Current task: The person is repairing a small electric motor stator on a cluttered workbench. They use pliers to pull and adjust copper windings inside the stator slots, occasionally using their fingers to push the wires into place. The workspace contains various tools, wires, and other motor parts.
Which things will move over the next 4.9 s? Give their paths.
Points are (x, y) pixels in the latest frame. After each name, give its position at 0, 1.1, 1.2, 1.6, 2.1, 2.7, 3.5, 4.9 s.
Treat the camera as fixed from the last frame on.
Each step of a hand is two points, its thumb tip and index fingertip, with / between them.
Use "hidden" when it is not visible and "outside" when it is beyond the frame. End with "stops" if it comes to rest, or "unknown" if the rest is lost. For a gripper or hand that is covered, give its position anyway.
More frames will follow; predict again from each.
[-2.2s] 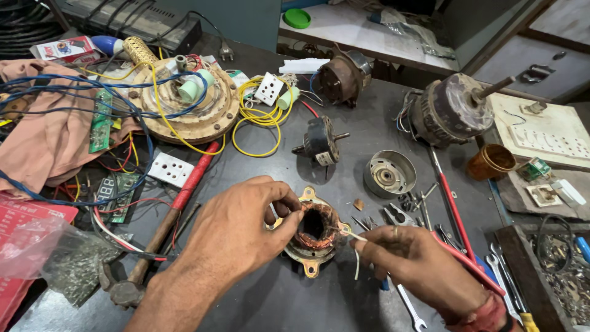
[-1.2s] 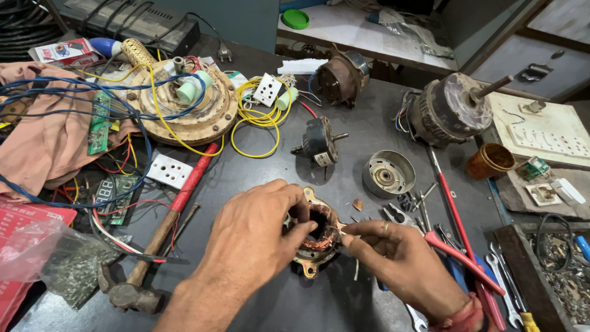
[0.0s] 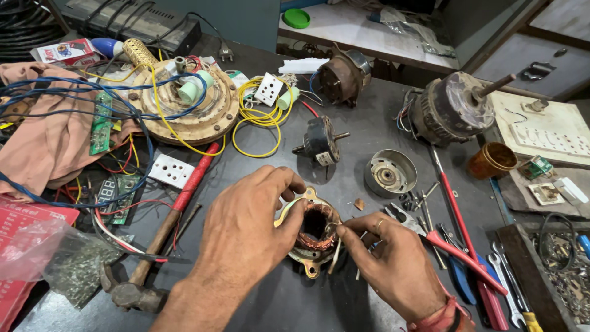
left hand: (304, 203)/(295, 187) (300, 218)/(292, 194) (300, 213)/(291, 193) (321, 221)/(322, 210) (324, 227)/(328, 213) (330, 228)/(333, 218) (312, 207)/(309, 199) (287, 172)/(269, 157)

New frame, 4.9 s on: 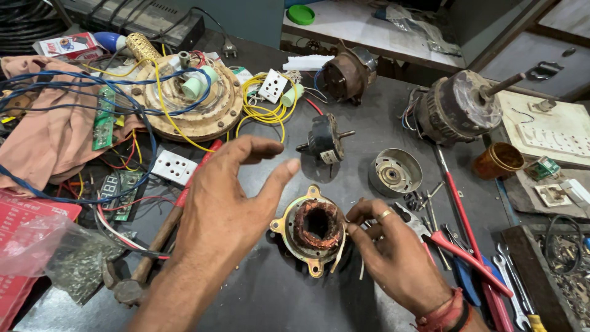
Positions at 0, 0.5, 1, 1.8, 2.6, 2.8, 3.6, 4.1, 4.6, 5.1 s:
small motor stator with copper windings and white lead: (314, 230) (317, 229) (318, 229) (316, 311) (322, 233) (322, 233) (322, 241) (321, 240) (320, 240) (312, 242)
left hand: (292, 168)/(273, 152) (346, 239)/(337, 229) (326, 227)/(325, 214) (315, 298)/(305, 280) (332, 231)/(336, 219) (332, 232)/(335, 219) (328, 238)/(320, 214) (328, 234)/(321, 217) (331, 244)/(318, 224) (337, 223)/(322, 217)
right hand: (349, 232)/(349, 220) (359, 227)/(357, 211) (349, 230)/(349, 218) (351, 324)/(347, 309) (349, 240)/(348, 227) (348, 241)/(347, 224) (341, 246)/(339, 221) (342, 244)/(336, 222) (346, 244)/(339, 220) (347, 241)/(342, 223)

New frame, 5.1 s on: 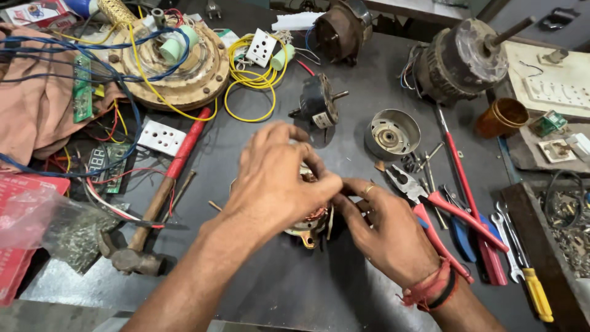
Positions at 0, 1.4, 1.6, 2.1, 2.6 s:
left hand: (330, 184)/(315, 179) (326, 204)/(318, 194) (322, 198)/(319, 183) (328, 202)/(320, 186) (331, 201)/(318, 189)

